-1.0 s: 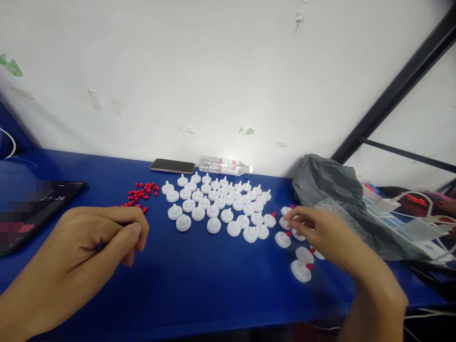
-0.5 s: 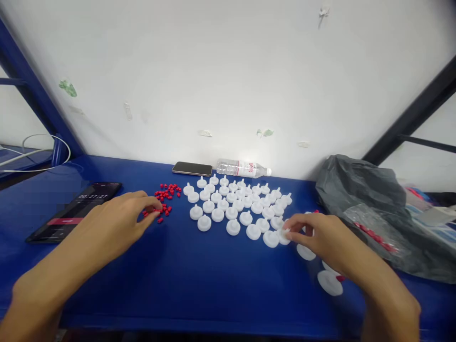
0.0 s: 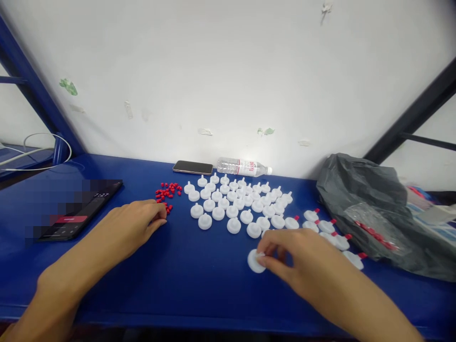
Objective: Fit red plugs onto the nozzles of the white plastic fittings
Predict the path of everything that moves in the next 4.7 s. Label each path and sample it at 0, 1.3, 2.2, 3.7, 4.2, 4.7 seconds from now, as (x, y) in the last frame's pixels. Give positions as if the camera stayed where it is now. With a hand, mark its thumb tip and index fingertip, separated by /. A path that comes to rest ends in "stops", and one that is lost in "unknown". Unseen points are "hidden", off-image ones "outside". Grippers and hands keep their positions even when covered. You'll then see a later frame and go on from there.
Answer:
white plastic fitting: (256, 260) (231, 247) (218, 237) (288, 242) (294, 243) (294, 243)
small red plug: hidden (225, 243) hidden (299, 243) hidden hidden
left hand: (164, 219)/(162, 225) (223, 244)/(230, 246) (199, 240)/(203, 256) unknown
right hand: (261, 255)/(260, 261) (226, 252)/(221, 248) (206, 252)/(200, 221) (296, 241)/(292, 248) (291, 235)/(281, 225) (277, 235)/(273, 238)

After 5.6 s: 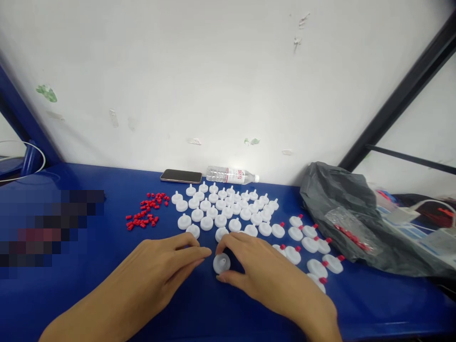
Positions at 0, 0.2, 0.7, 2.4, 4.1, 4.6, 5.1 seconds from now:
white plastic fitting: (222, 263) (219, 263) (219, 252) (316, 208) hidden (301, 251) (301, 251)
white plastic fitting: (265, 229) (265, 229) (265, 229) (265, 229) (272, 223) (239, 247) (218, 252)
small red plug: hidden (212, 254) (202, 251) (302, 199) hidden (306, 245) (306, 245)
right hand: (223, 278)/(219, 264) (222, 272)/(212, 261) (217, 266)/(211, 244) (298, 204)/(304, 204) (276, 218)/(274, 224) (239, 234)/(240, 243) (198, 261)/(210, 250)

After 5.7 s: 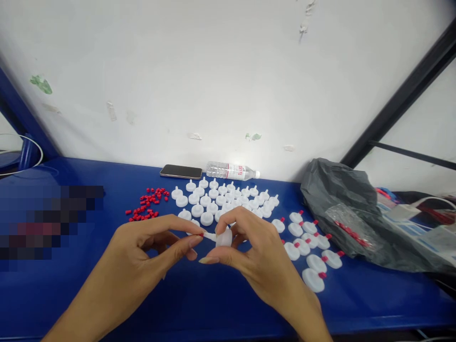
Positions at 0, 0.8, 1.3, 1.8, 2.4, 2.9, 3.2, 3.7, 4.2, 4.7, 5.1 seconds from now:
white plastic fitting: (223, 237) (215, 244) (207, 255) (215, 238) (272, 224) (264, 225) (259, 233) (262, 235) (267, 233) stops
white plastic fitting: (251, 228) (251, 228) (251, 228) (251, 228) (251, 228) (251, 228) (251, 228) (251, 228) (250, 227) (255, 215) (223, 230)
small red plug: (202, 234) (195, 238) (195, 235) (193, 229) (269, 219) (269, 220) (264, 226) (268, 228) stops
left hand: (199, 237)/(201, 233) (204, 240)/(201, 249) (191, 255)/(186, 286) (180, 228)/(168, 256) (145, 214)/(144, 216) (143, 218)/(144, 223) (139, 223)/(146, 227) (139, 224)/(145, 230) unknown
right hand: (197, 261)/(218, 241) (204, 265)/(206, 243) (200, 275)/(210, 255) (213, 247)/(206, 233) (270, 218)/(267, 220) (266, 219)/(265, 222) (260, 224)/(262, 227) (267, 227)/(265, 231) (256, 224)/(253, 221) (261, 213)/(260, 216) (234, 227)/(231, 228)

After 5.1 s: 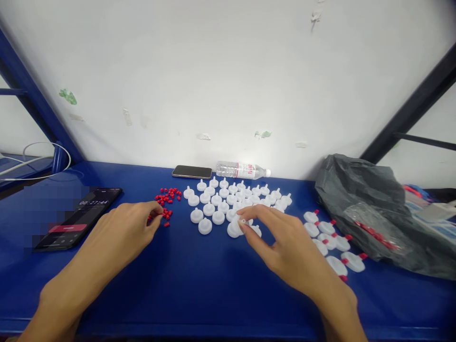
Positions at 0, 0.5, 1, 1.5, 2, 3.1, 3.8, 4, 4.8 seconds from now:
white plastic fitting: (236, 228) (235, 232) (230, 238) (225, 235) (218, 238) (224, 258) (276, 247) (269, 237) (276, 233)
small red plug: hidden (210, 234) (219, 241) (213, 234) hidden hidden (265, 251) (263, 249) (268, 235)
left hand: (160, 215)/(161, 222) (205, 236)/(213, 236) (215, 242)/(228, 243) (212, 235)/(217, 235) (205, 237)/(201, 257) (219, 253)/(213, 273) (221, 260)/(213, 279) (221, 260)/(213, 279) (222, 261)/(210, 284)
right hand: (247, 225)/(243, 226) (233, 237)/(235, 237) (224, 243)/(222, 240) (222, 244)/(215, 225) (210, 251)/(207, 225) (215, 274)/(215, 257) (283, 256)/(275, 237) (282, 256)/(269, 238) (278, 235)/(268, 234)

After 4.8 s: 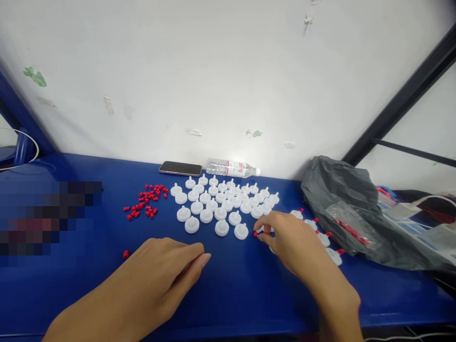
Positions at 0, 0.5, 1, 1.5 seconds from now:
white plastic fitting: (262, 231) (260, 227) (258, 247) (258, 256)
small red plug: (255, 234) (254, 232) (261, 238) (263, 251)
left hand: (206, 261)/(194, 285) (207, 264)/(199, 279) (204, 264)/(194, 284) (201, 268)/(203, 274)
right hand: (264, 234)/(255, 232) (263, 228)/(254, 231) (262, 240)/(260, 244) (241, 320)/(237, 319)

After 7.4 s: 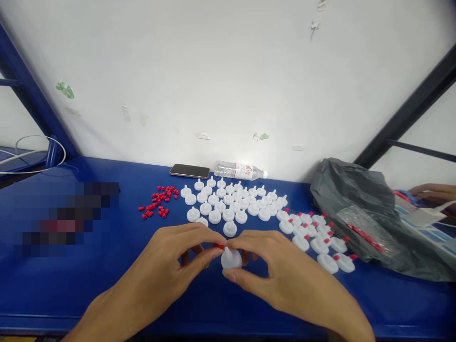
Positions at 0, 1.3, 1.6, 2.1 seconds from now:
white plastic fitting: (231, 259) (218, 248) (215, 250) (221, 242)
small red plug: (221, 247) (216, 259) (214, 263) hidden
left hand: (218, 248)/(227, 251) (231, 269)/(237, 249) (230, 271)/(235, 254) (232, 250)/(233, 225)
right hand: (227, 272)/(224, 269) (218, 256)/(210, 240) (214, 257)/(205, 242) (226, 251)/(218, 252)

